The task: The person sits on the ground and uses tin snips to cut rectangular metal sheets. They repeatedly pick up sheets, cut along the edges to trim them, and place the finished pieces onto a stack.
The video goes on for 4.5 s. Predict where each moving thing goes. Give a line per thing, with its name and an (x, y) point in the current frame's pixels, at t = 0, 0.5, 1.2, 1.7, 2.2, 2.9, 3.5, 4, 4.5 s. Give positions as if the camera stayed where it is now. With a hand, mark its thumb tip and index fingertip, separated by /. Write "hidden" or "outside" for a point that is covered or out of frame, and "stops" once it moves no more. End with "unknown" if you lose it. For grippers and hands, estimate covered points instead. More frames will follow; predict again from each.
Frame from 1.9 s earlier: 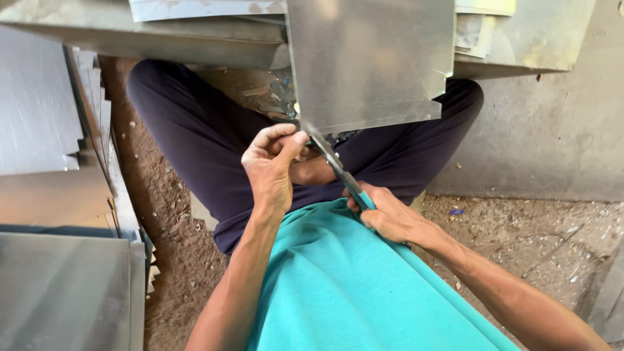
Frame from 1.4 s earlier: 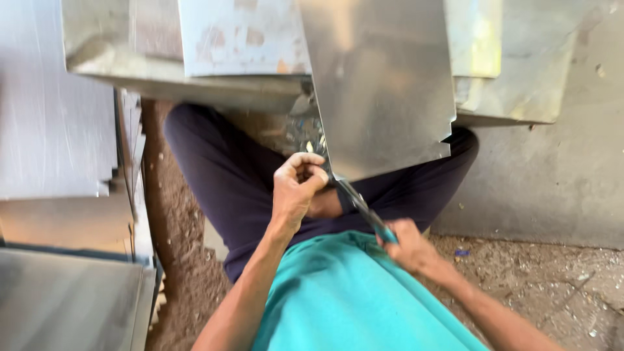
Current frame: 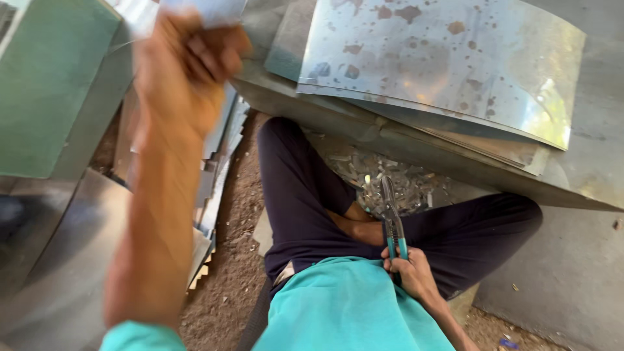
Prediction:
tin snips with teal handles: (392, 216) (397, 218) (393, 214) (398, 193) (412, 210) (396, 216) (388, 196) (404, 211) (408, 204)
plain grey notched metal sheet: (200, 20) (176, 35) (148, 25) (148, 25) (148, 25) (148, 25) (148, 25) (148, 25) hidden
spotted shiny metal sheet: (439, 59) (439, 59) (439, 59) (439, 59) (436, 49) (446, 73) (465, 83) (421, 102) (377, 106)
left hand: (186, 15)/(210, 34) outside (193, 117)/(190, 114) (341, 93)/(319, 63) (308, 67)/(310, 68) (352, 146)/(355, 148) (356, 145)/(358, 134) (355, 119)/(363, 132) (412, 143)/(418, 152)
right hand: (393, 264)/(385, 259) (395, 263)/(385, 255) (391, 254)/(384, 249) (396, 244)/(389, 230) (408, 255)/(401, 242) (397, 259)/(390, 245) (388, 241)/(381, 227) (408, 249)/(405, 241) (381, 242)/(384, 210)

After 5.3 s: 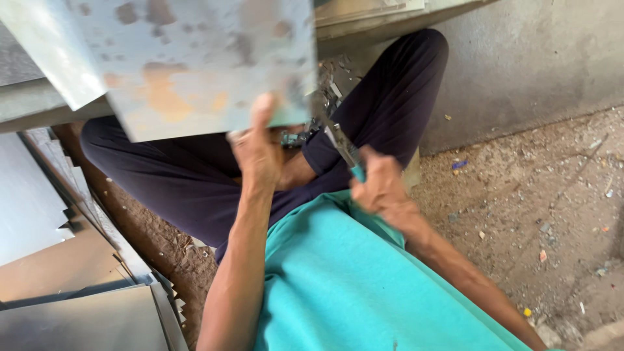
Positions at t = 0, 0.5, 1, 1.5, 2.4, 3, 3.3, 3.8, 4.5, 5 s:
tin snips with teal handles: (338, 139) (349, 156) (375, 135) (386, 131) (343, 160) (328, 144) (342, 137) (369, 143) (335, 160) (310, 148)
spotted shiny metal sheet: (200, 49) (192, 49) (282, 22) (302, 29) (223, 63) (233, 47) (251, 38) (282, 21) (268, 36) (331, 35)
left hand: (267, 100)/(275, 98) (299, 110)/(291, 108) (349, 86)/(352, 81) (387, 81)/(383, 78) (238, 141)/(237, 142) (254, 159)/(217, 122) (270, 153)/(238, 114) (336, 116)/(323, 115) (200, 126)/(198, 121) (269, 131)/(248, 127)
right hand: (358, 173)/(357, 167) (362, 194)/(358, 192) (359, 194)/(345, 176) (369, 185)/(361, 172) (382, 192)/(357, 177) (368, 178)/(345, 163) (377, 164)/(374, 160) (390, 185)/(384, 183) (364, 196)/(361, 191) (341, 190)/(328, 178)

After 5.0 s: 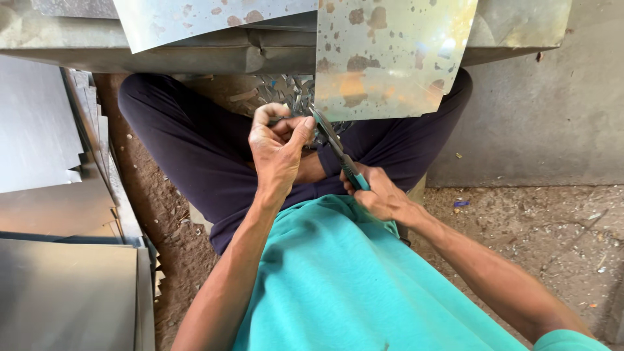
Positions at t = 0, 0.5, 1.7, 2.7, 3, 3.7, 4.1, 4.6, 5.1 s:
tin snips with teal handles: (338, 150) (359, 174) (331, 145) (372, 172) (393, 165) (347, 152) (349, 163) (352, 167) (392, 176)
spotted shiny metal sheet: (392, 47) (398, 19) outside (276, 13) (346, 3) (389, 50) (397, 65) (405, 66) outside
left hand: (310, 122)/(292, 114) (341, 28)/(327, 50) (232, 143)/(231, 131) (171, 72)/(197, 94) (347, 99)/(358, 113) (314, 99)/(320, 100) (336, 107)/(341, 105) (352, 48)/(352, 67) (380, 84)/(379, 85)
right hand: (359, 195)/(348, 182) (375, 212)/(372, 210) (378, 174)/(356, 165) (408, 198)/(408, 195) (414, 207)/(414, 209) (348, 203)/(333, 186) (341, 211)/(333, 195) (349, 209)/(341, 204) (373, 218)/(362, 196)

